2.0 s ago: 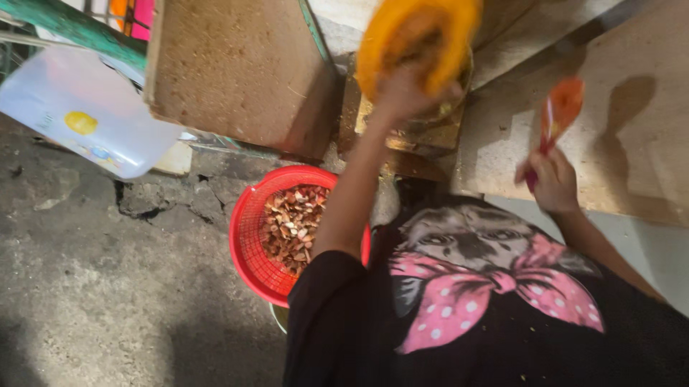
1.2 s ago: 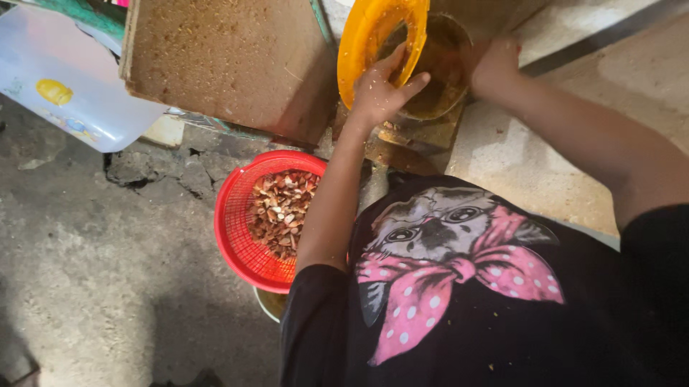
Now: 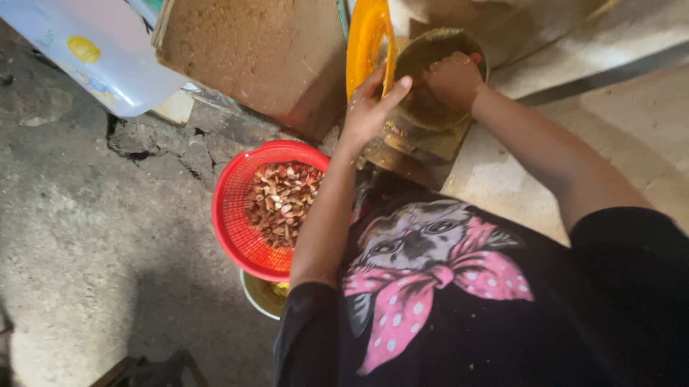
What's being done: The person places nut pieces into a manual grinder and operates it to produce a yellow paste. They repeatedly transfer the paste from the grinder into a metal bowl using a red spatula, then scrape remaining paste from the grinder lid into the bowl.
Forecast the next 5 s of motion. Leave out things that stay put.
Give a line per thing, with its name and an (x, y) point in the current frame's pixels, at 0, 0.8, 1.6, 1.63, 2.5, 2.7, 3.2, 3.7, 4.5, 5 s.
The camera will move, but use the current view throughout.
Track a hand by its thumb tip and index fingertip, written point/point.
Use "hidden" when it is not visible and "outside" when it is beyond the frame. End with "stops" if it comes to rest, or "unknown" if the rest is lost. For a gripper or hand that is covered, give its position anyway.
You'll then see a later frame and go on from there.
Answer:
orange plastic grinder lid: (369, 48) (376, 50) (372, 45) (373, 45) (314, 166) (300, 211) stops
red spatula: (452, 65) (462, 37) (442, 99) (441, 99) (440, 81) (444, 88) (427, 86) (455, 87) (461, 92) (452, 110)
left hand: (407, 85)/(387, 63) (408, 86)/(390, 63) (399, 79)/(397, 73) (400, 78)/(399, 72) (259, 177)/(288, 158) (254, 230)/(271, 209) (234, 220)/(227, 222) (416, 125)/(415, 114) (408, 118)/(405, 118) (416, 127)/(379, 79)
right hand: (433, 91)/(430, 83) (465, 39)/(460, 31) (440, 110)/(443, 111) (438, 111)/(444, 112) (435, 87)/(444, 90) (434, 99)/(443, 92) (424, 96)/(428, 88) (476, 101)/(468, 78) (470, 99)/(470, 96) (459, 118)/(456, 120)

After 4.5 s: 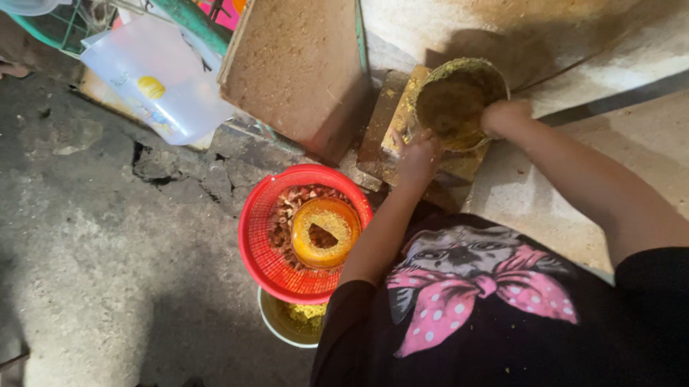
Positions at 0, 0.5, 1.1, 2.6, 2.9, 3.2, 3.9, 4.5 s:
red spatula: (484, 120) (475, 136) (460, 110) (483, 96) (480, 80) (504, 112) (460, 114) (468, 95)
left hand: (438, 146)/(435, 145) (445, 153)/(410, 109) (446, 159)/(408, 114) (448, 159)/(412, 111) stops
right hand: (494, 126)/(492, 124) (482, 144)/(478, 145) (451, 119)/(449, 122) (484, 101)/(487, 99) (490, 92)/(485, 80) (493, 119)/(500, 113) (464, 135)/(452, 123) (459, 115)/(460, 105)

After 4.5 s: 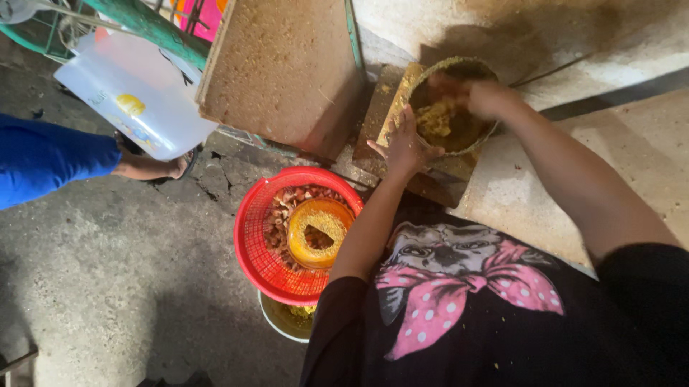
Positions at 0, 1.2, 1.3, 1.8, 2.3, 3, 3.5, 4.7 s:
red spatula: (461, 90) (463, 116) (452, 122) (435, 113) (438, 123) (468, 75) (479, 57) (472, 118)
left hand: (443, 157)/(404, 106) (438, 150)/(399, 102) (440, 149)/(400, 100) (439, 151)/(401, 103) (438, 152)/(398, 106) (440, 145)/(397, 110) (434, 143)/(407, 106) (429, 138)/(414, 117)
right hand: (452, 111)/(452, 101) (459, 107)/(458, 109) (451, 108)/(450, 110) (437, 122)/(433, 118) (438, 130)/(437, 123) (479, 85)/(465, 75) (480, 68)/(464, 74) (447, 121)/(446, 119)

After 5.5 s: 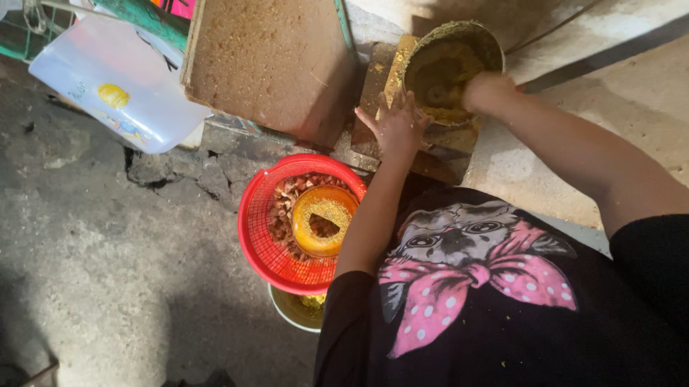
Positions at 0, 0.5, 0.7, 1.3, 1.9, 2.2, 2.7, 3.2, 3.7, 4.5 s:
red spatula: (474, 88) (457, 88) (469, 70) (444, 89) (475, 86) (467, 42) (473, 104) (454, 108) (484, 88) (500, 83)
left hand: (428, 123)/(407, 93) (432, 124)/(409, 93) (431, 122)/(409, 91) (428, 120)/(408, 91) (430, 123)/(407, 94) (431, 128)/(408, 96) (433, 127)/(412, 93) (432, 125)/(411, 93) (435, 133)/(430, 102) (436, 134)/(445, 95)
right hand: (468, 105)/(474, 101) (447, 96)/(454, 98) (474, 87)/(478, 87) (437, 100)/(436, 87) (483, 94)/(482, 89) (466, 57)/(452, 49) (475, 114)/(473, 114) (459, 114)/(466, 116) (482, 110)/(490, 79) (498, 107)/(505, 78)

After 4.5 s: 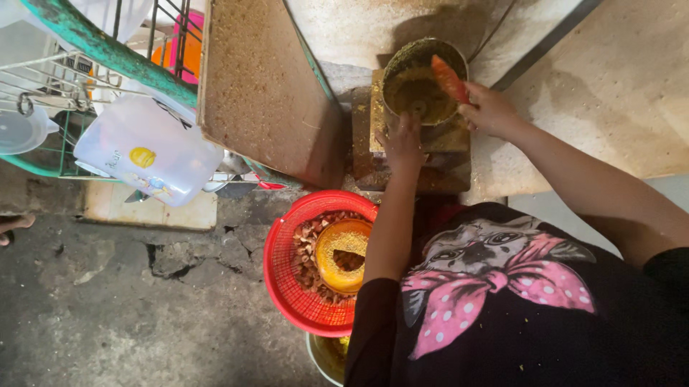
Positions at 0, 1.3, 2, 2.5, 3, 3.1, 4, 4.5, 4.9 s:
red spatula: (458, 90) (446, 69) (431, 115) (441, 95) (438, 87) (435, 94) (470, 88) (451, 118) (445, 76)
left hand: (416, 148)/(414, 112) (442, 146)/(397, 116) (444, 145)/(390, 112) (445, 144)/(393, 112) (446, 145)/(391, 112) (446, 145)/(392, 113) (447, 146)/(394, 113) stops
right hand: (462, 110)/(461, 85) (449, 83)/(452, 77) (423, 121)/(440, 124) (456, 103)/(456, 98) (434, 88)/(438, 91) (435, 100)/(433, 102) (466, 95)/(468, 95) (462, 116)/(462, 116) (448, 86)/(451, 87)

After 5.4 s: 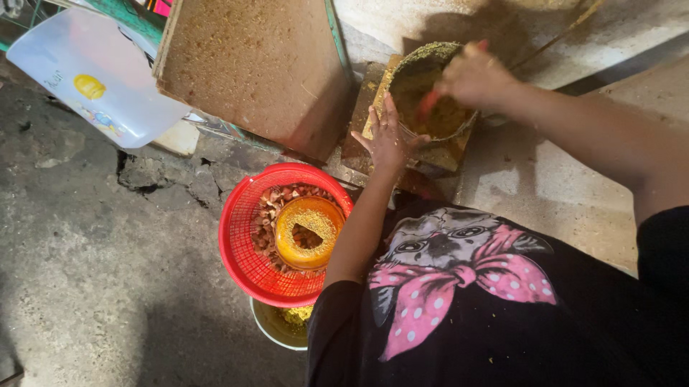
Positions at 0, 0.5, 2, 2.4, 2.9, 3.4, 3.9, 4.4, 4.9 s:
red spatula: (441, 89) (457, 105) (438, 105) (463, 99) (453, 69) (446, 99) (460, 95) (524, 82) (472, 94)
left hand: (428, 142)/(384, 93) (427, 142)/(383, 94) (429, 143)/(383, 92) (429, 140)/(383, 90) (430, 140)/(383, 92) (428, 144)/(381, 96) (371, 145)/(376, 147) (397, 149)/(422, 144) (390, 126)/(357, 116)
right hand: (454, 85)/(441, 81) (461, 109)/(458, 109) (441, 109)/(450, 107) (458, 105)/(458, 104) (460, 88)/(464, 86) (467, 104)/(473, 106) (476, 107)/(483, 106) (530, 98)/(534, 94) (494, 104)/(490, 104)

